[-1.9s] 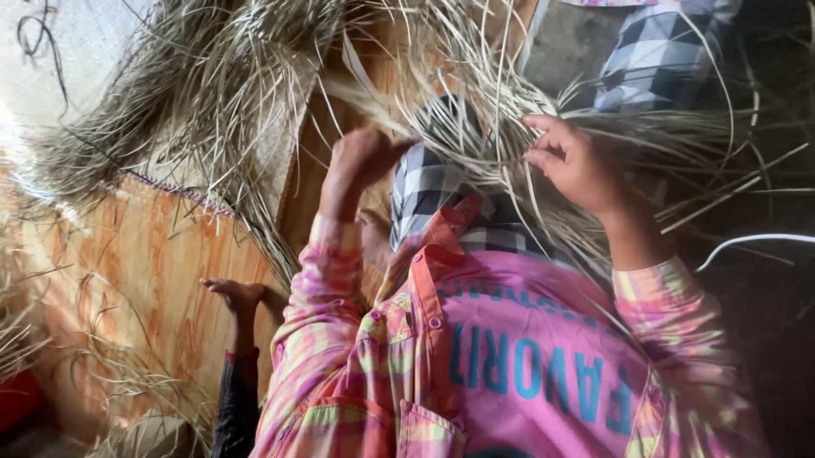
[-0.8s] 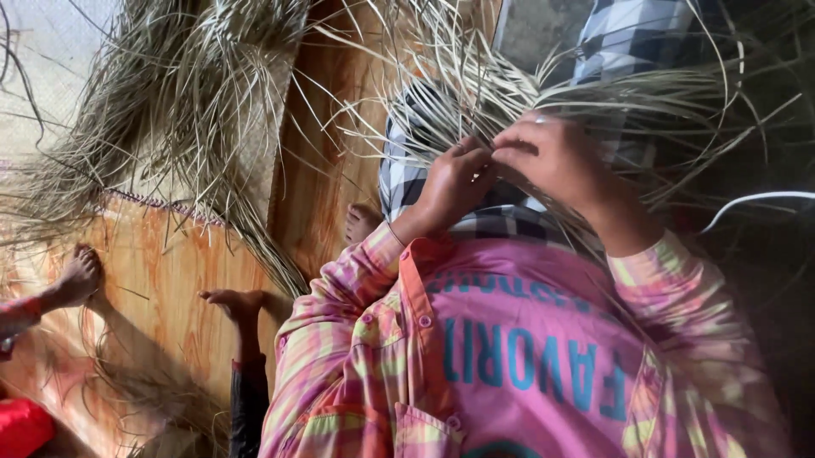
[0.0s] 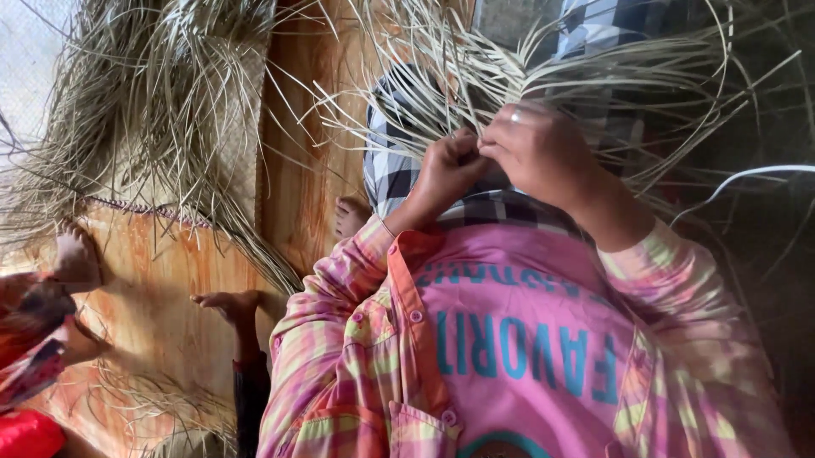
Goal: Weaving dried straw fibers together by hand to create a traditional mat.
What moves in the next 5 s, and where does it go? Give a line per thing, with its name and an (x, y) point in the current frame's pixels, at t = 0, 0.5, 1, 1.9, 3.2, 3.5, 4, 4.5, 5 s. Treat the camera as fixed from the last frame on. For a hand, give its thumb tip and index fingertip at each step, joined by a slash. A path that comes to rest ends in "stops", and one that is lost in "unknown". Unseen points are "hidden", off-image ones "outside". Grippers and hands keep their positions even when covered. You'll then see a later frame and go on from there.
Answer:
left hand: (492, 162)/(488, 161) (498, 163)/(498, 157) (490, 161)/(492, 158) (496, 164)/(497, 153) (499, 153)/(497, 153) (501, 161)/(499, 151) (497, 154)/(489, 156) (508, 159)/(495, 156) (517, 159)/(507, 161)
right hand: (479, 150)/(486, 144) (508, 181)/(519, 182) (500, 172)/(504, 172) (501, 157)/(507, 144) (507, 159)/(518, 165) (517, 137)/(518, 128) (505, 164)/(509, 154) (524, 163)/(536, 154) (519, 168)/(530, 165)

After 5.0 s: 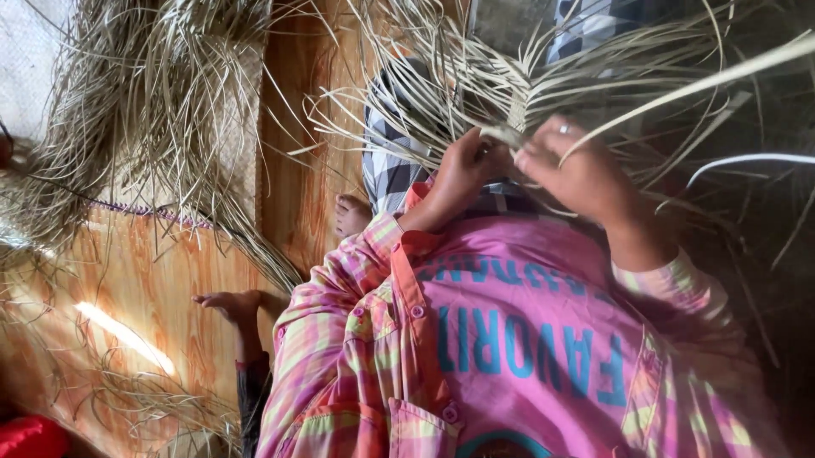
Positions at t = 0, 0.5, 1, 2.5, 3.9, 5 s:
left hand: (519, 157)/(508, 159) (517, 172)/(510, 168) (518, 165)/(514, 158) (522, 176)/(514, 175) (512, 174)/(509, 164) (511, 171)/(507, 159)
right hand: (521, 166)/(531, 163) (513, 152)/(519, 140) (551, 166)/(564, 160) (515, 148)/(528, 139) (518, 150)/(525, 148) (530, 162)/(548, 157)

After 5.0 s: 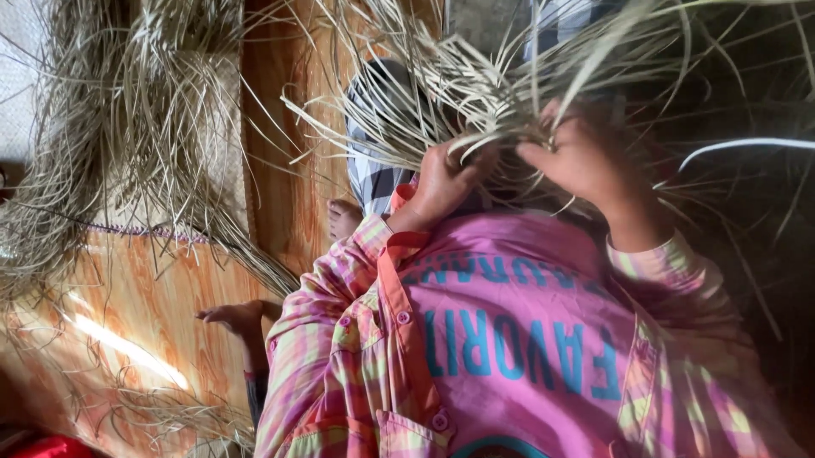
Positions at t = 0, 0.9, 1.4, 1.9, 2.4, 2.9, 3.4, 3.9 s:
partly woven straw mat with loose strands: (499, 112) (502, 110) (508, 113) (497, 98) (500, 92) (497, 119) (487, 126) (502, 125)
left hand: (493, 162)/(488, 150) (502, 165)/(486, 164) (498, 158)/(493, 151) (496, 125)/(488, 106) (505, 110)/(495, 87) outside (465, 156)/(469, 144) (361, 153)/(363, 146)
right hand: (512, 151)/(531, 144) (504, 143)/(524, 142) (550, 157)/(567, 150) (514, 197)/(526, 193) (492, 171)/(508, 128) (538, 183)/(542, 171) (491, 134)/(464, 91) (523, 131)/(506, 88)

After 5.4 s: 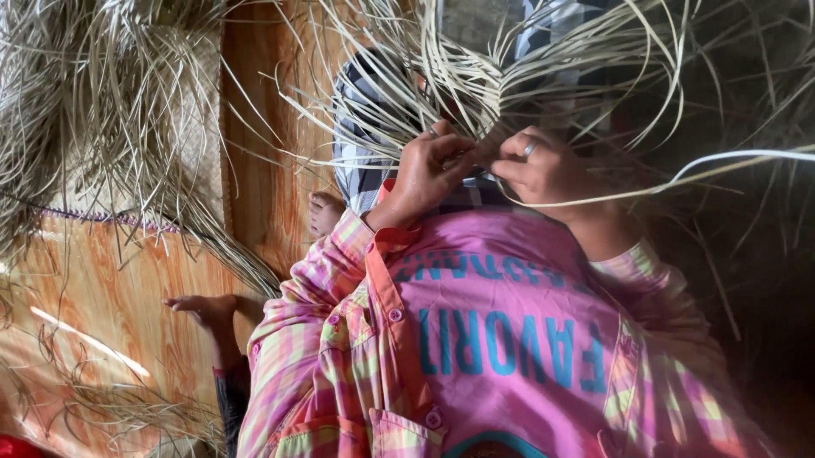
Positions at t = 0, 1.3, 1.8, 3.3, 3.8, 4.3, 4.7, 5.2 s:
partly woven straw mat with loose strands: (494, 117) (466, 85) (482, 96) (485, 104) (494, 105) (488, 103) (481, 104) (488, 106)
left hand: (476, 158)/(475, 151) (468, 131)/(469, 139) (466, 128)/(471, 121) (290, 33)/(274, 53) (435, 79)/(430, 79) (449, 117)/(474, 96) (392, 11)/(402, 8) (418, 114)/(422, 115)
right hand: (495, 160)/(495, 172) (456, 111)/(474, 119) (500, 159)/(501, 155) (472, 165)/(501, 177) (482, 165)/(511, 178) (477, 162)/(499, 171) (480, 162)/(504, 173) (475, 168)/(499, 171)

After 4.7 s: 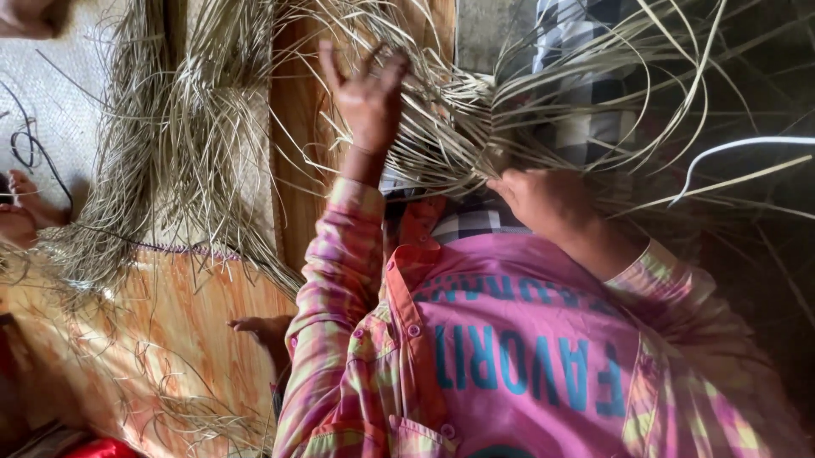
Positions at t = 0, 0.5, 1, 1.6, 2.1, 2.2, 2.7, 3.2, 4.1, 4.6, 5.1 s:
partly woven straw mat with loose strands: (490, 130) (497, 131) (488, 137) (489, 137) (489, 123) (491, 120) (513, 126) (483, 135) (481, 142) (488, 141) (487, 145)
left hand: (399, 56)/(408, 53) (427, 147)/(432, 146) (483, 168)/(470, 173) (465, 150)/(471, 148) (484, 135)/(477, 136) (491, 139)/(483, 138) (510, 133)/(500, 122) (443, 176)/(432, 182) (422, 158)/(423, 155) (463, 177)/(466, 168) (465, 182)/(467, 175)
right hand: (494, 185)/(520, 193) (489, 190)/(514, 192) (505, 165)/(511, 152) (506, 163)/(512, 157) (500, 149)/(503, 141) (496, 137)/(497, 126) (413, 227)/(416, 228) (482, 132)/(472, 123) (488, 142)/(484, 142) (482, 118)/(470, 110) (489, 136)/(453, 98)

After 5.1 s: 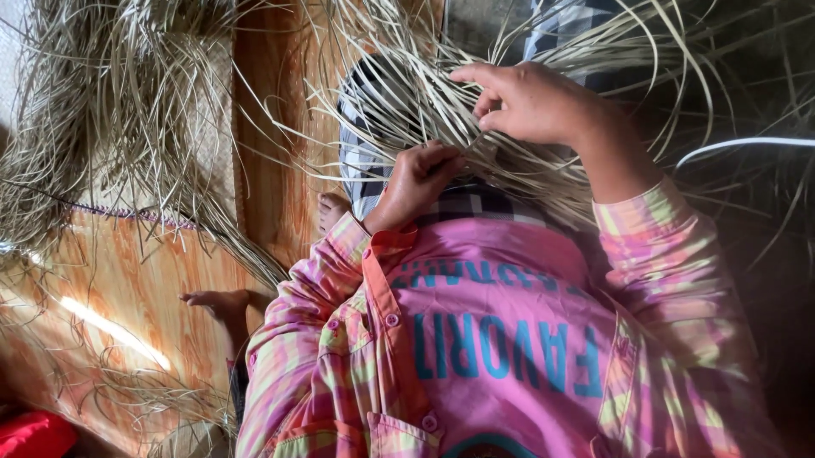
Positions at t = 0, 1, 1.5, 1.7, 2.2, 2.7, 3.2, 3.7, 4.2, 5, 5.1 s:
left hand: (459, 167)/(461, 160) (312, 174)/(321, 162) (380, 173)/(393, 165) (395, 173)/(409, 166) (422, 140)/(430, 130) (459, 138)/(461, 132) (461, 146)/(465, 138) (463, 147)/(466, 143) (463, 148)/(466, 146) (449, 132)/(456, 125) (446, 137)/(456, 128)
right hand: (490, 120)/(455, 74) (511, 93)/(495, 57) (520, 87)/(508, 59) (526, 98)/(519, 75) outside (545, 277)/(536, 284) (527, 147)/(522, 140) (492, 174)/(486, 162) (499, 162)/(496, 154) (485, 162)/(496, 162) (487, 161)/(499, 163)

